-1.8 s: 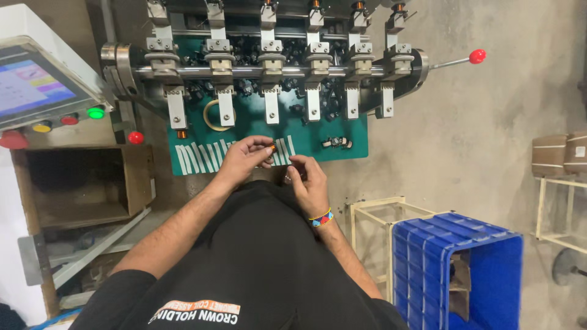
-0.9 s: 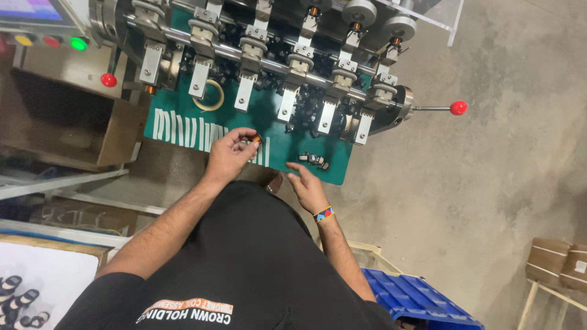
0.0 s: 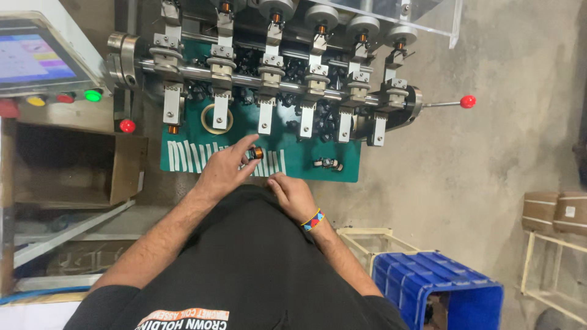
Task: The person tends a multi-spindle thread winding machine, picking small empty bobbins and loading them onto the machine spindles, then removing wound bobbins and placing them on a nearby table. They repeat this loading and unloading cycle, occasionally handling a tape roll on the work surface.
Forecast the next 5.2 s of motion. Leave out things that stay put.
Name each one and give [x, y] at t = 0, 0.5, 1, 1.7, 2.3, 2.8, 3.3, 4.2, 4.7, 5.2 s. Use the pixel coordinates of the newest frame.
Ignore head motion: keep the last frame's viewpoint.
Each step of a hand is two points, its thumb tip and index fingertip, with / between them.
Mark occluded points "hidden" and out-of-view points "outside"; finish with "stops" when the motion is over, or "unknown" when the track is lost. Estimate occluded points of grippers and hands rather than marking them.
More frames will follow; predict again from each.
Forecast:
copper-wound bobbin: [256, 153] [263, 156] [282, 152] [261, 174] [279, 166] [279, 160] [285, 171] hidden hidden hidden
copper-wound bobbin: [173, 129] [173, 129] [173, 129] [173, 129] [173, 129] [173, 129] [173, 129] [169, 121] [199, 161] [200, 178]
white tape strip: [283, 162] [283, 162] [283, 162] [283, 162] [283, 182] [282, 169] [291, 169] hidden hidden hidden
left hand: [258, 163]/[256, 137] [263, 165]/[263, 141] [280, 157]/[279, 145] [266, 181]/[255, 168] [276, 176]/[282, 154] [273, 162]/[279, 156] [284, 180]/[293, 151] [183, 105]/[168, 96] [206, 162]/[211, 157] [198, 184]/[202, 168]
right hand: [271, 181]/[269, 181] [270, 187]/[269, 188] [280, 175]/[276, 185] [279, 141]/[278, 135] [280, 166]/[280, 154] [290, 177]/[287, 175] [300, 169]/[297, 161] [303, 156]/[305, 146] [196, 132]/[194, 126] [216, 163]/[217, 185]

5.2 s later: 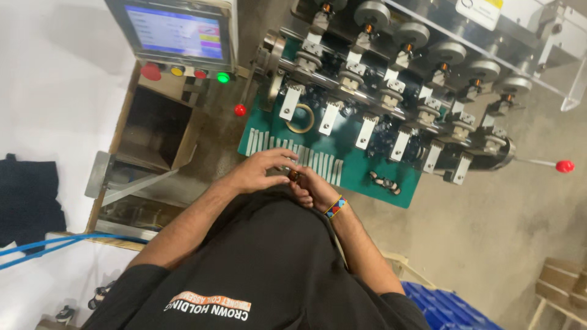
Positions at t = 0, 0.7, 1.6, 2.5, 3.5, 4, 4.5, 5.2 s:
copper-wound bobbin: [294, 175] [355, 191] [370, 208] [350, 171] [370, 174] [369, 176] [337, 183] [355, 184]
white tape strip: [339, 172] [339, 172] [339, 172] [339, 172] [339, 172] [339, 172] [339, 172] [339, 199]
left hand: [287, 180]/[296, 167] [347, 194]/[354, 182] [355, 206]/[360, 202] [339, 170]/[346, 162] [361, 177]/[363, 167] [362, 180]/[360, 169] [332, 189]/[329, 168] [345, 190]/[358, 178]
right hand: [299, 163]/[296, 183] [370, 182]/[366, 182] [350, 226]/[347, 233] [348, 195]/[339, 204] [360, 198]/[352, 205] [354, 196]/[350, 204] [343, 161]/[344, 152] [352, 183]/[355, 174]

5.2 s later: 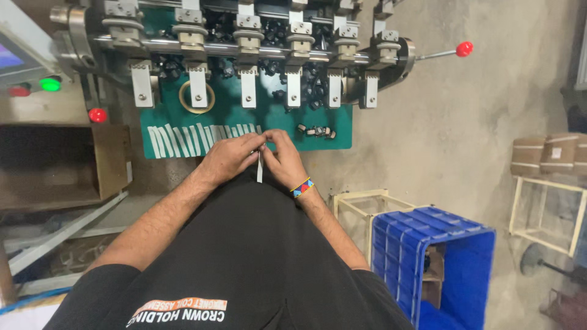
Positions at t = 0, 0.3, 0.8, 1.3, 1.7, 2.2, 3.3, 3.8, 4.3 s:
copper-wound bobbin: [260, 147] [260, 144] [274, 149] [291, 155] [293, 157] hidden hidden hidden hidden
white tape strip: [260, 167] [266, 155] [278, 157] [294, 153] hidden hidden hidden hidden hidden
handful of empty black bobbins: hidden hidden hidden hidden hidden hidden hidden [279, 104] [272, 125]
left hand: [258, 157]/[264, 139] [260, 155]/[263, 139] [265, 151]/[272, 151] [288, 164]/[296, 134] [299, 159]/[286, 142] [299, 117]/[306, 83] [297, 110]/[306, 92] [301, 109]/[298, 99] [289, 100]/[296, 115]
right hand: [263, 146]/[264, 135] [266, 169]/[264, 165] [285, 154]/[285, 152] [297, 150]/[295, 147] [302, 163]/[301, 151] [309, 161]/[310, 158] [300, 209]/[302, 211] [295, 211]/[298, 213] [309, 201]/[308, 200]

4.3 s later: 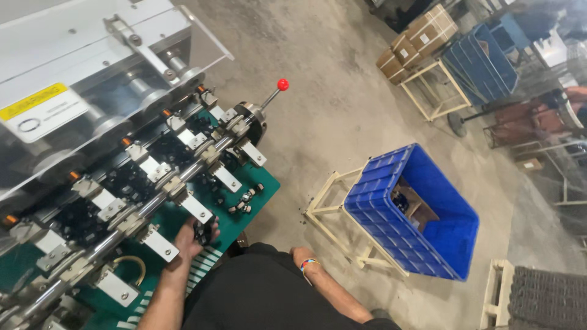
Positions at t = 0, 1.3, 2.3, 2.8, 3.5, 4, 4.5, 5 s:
handful of empty black bobbins: [204, 232] [257, 220] [244, 226] [241, 228] [243, 219] [235, 241] [225, 235] [213, 263]
empty black bobbin: hidden hidden hidden hidden [249, 203] [231, 190] stops
empty black bobbin: hidden hidden hidden hidden hidden hidden [225, 223] [209, 221]
left hand: [198, 202]/[215, 206] [248, 201]/[260, 202] [242, 211]/[238, 206] [237, 215]/[233, 208] [237, 203]/[238, 203] [231, 227]/[227, 222] [227, 230]/[215, 209] [211, 243]/[197, 237]
right hand: [285, 251]/[284, 250] [261, 202]/[250, 201] [252, 164]/[249, 171] [255, 162]/[247, 171] [251, 204]/[239, 206] [228, 189]/[223, 191] [226, 225]/[216, 224] [207, 219]/[204, 222]

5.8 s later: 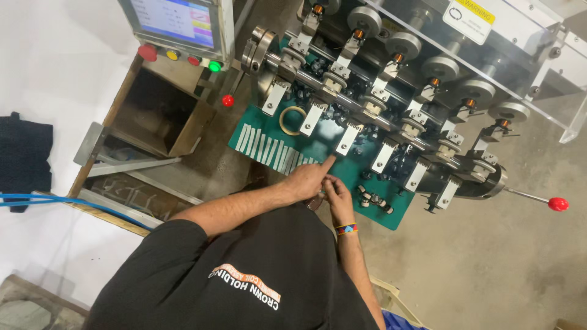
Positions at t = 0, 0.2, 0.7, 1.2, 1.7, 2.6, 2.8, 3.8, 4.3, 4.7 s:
handful of empty black bobbins: [320, 190] [311, 190] [273, 175] [290, 162] [257, 168] hidden hidden hidden hidden hidden
empty black bobbin: hidden hidden hidden hidden hidden [261, 148] [262, 150] [259, 134] [260, 122] [260, 122]
left hand: [325, 182]/[333, 153] [317, 182]/[328, 151] [286, 167]/[290, 163] [295, 168]/[300, 153] [274, 148]/[275, 151] [266, 133]/[270, 134] [264, 133]/[265, 134] [255, 121]/[260, 128] [272, 157]/[272, 163] [273, 184]/[267, 182]
right hand: [328, 180]/[324, 175] [317, 178]/[315, 172] [339, 163]/[334, 160] [338, 163]/[325, 158] [304, 145]/[297, 144] [267, 154]/[269, 147] [259, 155]/[264, 143] [266, 129]/[264, 124] [344, 195]/[362, 184] [360, 198]/[385, 186]

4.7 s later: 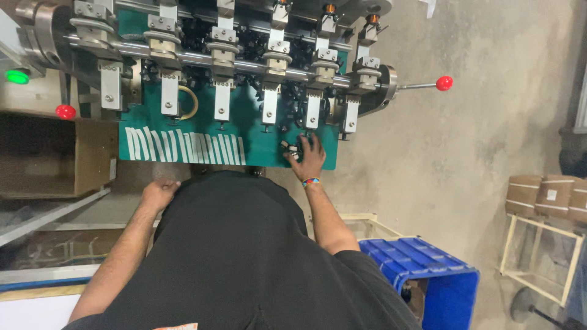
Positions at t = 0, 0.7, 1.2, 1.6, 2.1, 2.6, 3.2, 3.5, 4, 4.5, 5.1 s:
bunch of taped coils: [295, 151] [287, 134] [289, 138] [286, 134] [262, 131] [269, 112] [269, 124] [267, 122] [270, 123] [268, 113] [140, 193]
left hand: [186, 175]/[181, 176] [211, 223]/[207, 227] [210, 217]/[204, 218] [205, 217]/[200, 219] [203, 220]/[198, 223] [199, 233]/[195, 236] [179, 249]/[179, 253] [184, 246]/[183, 248] [185, 239]/[179, 242] [186, 242]/[180, 245] [152, 268]/[158, 269]
right hand: [281, 151]/[300, 128] [282, 145]/[279, 128] [284, 155]/[281, 136] [280, 150]/[283, 139] [255, 147]/[254, 133] [254, 128]/[258, 112] [257, 144]/[254, 122] [254, 140]/[254, 126] [260, 140]/[260, 124] [251, 128]/[254, 116] [120, 225]/[117, 221]

